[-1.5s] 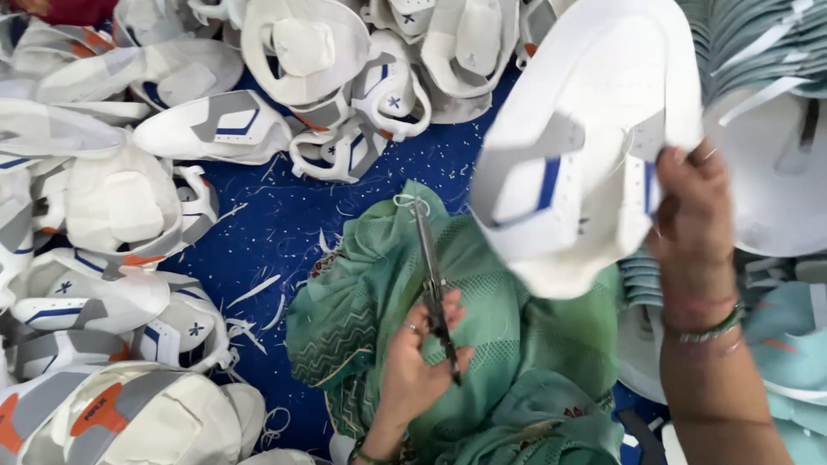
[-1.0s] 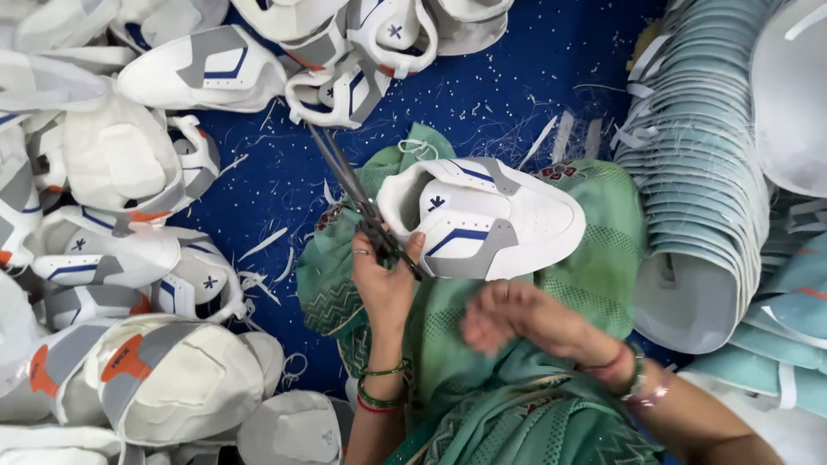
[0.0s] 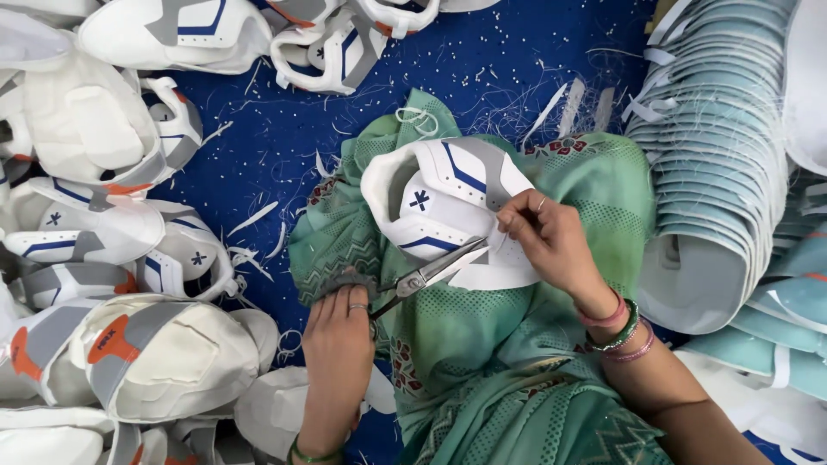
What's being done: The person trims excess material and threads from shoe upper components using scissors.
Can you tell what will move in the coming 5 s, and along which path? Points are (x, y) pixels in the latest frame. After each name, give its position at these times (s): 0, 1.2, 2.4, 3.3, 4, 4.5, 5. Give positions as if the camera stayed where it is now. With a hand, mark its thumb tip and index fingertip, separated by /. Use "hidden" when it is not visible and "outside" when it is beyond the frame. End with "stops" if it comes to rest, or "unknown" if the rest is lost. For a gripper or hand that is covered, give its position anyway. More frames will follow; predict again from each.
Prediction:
large metal scissors with black handles: (413, 282) (419, 273) (418, 274) (395, 244) (383, 224) (390, 239) (393, 260)
white shoe upper with grey, blue and orange trim: (459, 213) (461, 215) (458, 217) (462, 217) (482, 196) (474, 198) (472, 195)
left hand: (360, 313)/(359, 286) (384, 319)/(377, 295) (378, 318)/(372, 293) (411, 295)/(405, 270) (430, 259)/(411, 262) (421, 287)/(405, 270) (371, 308)/(354, 279)
right hand: (506, 218)/(505, 219) (514, 223)/(519, 215) (508, 222)/(511, 219) (454, 264)/(447, 210) (617, 172)/(612, 155) (458, 218)/(462, 213) (463, 212)/(464, 207)

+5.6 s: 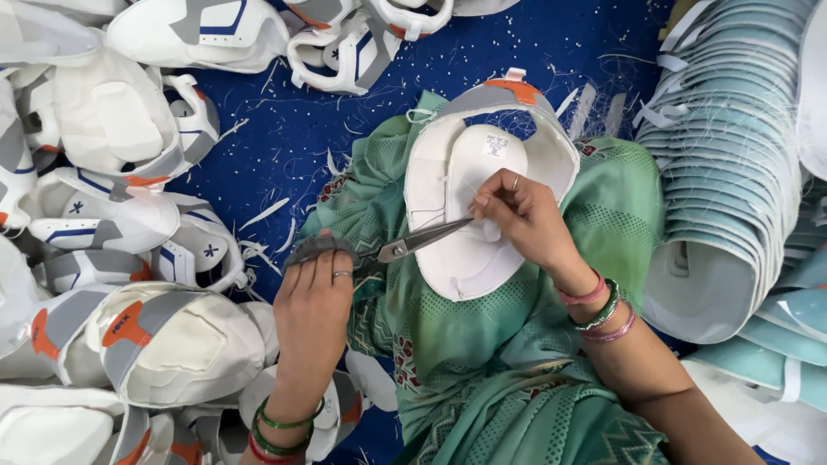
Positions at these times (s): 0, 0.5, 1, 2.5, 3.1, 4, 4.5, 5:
large metal scissors with black handles: (392, 249) (399, 254) (404, 261) (360, 210) (354, 216) (415, 248) (430, 234) (456, 263)
white shoe upper with grey, blue and orange trim: (487, 190) (491, 188) (489, 185) (494, 149) (471, 173) (576, 183) (623, 99) (665, 107)
left hand: (335, 278)/(337, 254) (345, 283)/(346, 258) (354, 292)/(355, 271) (446, 249)/(430, 227) (431, 246)/(410, 233) (439, 268)/(433, 241) (428, 272)/(421, 238) (451, 305)/(451, 278)
right hand: (481, 199)/(479, 204) (486, 200)/(485, 204) (487, 193)/(485, 195) (574, 173)/(528, 142) (698, 174)/(726, 144) (708, 186)/(584, 145) (718, 129)/(665, 78) (790, 138)/(649, 94)

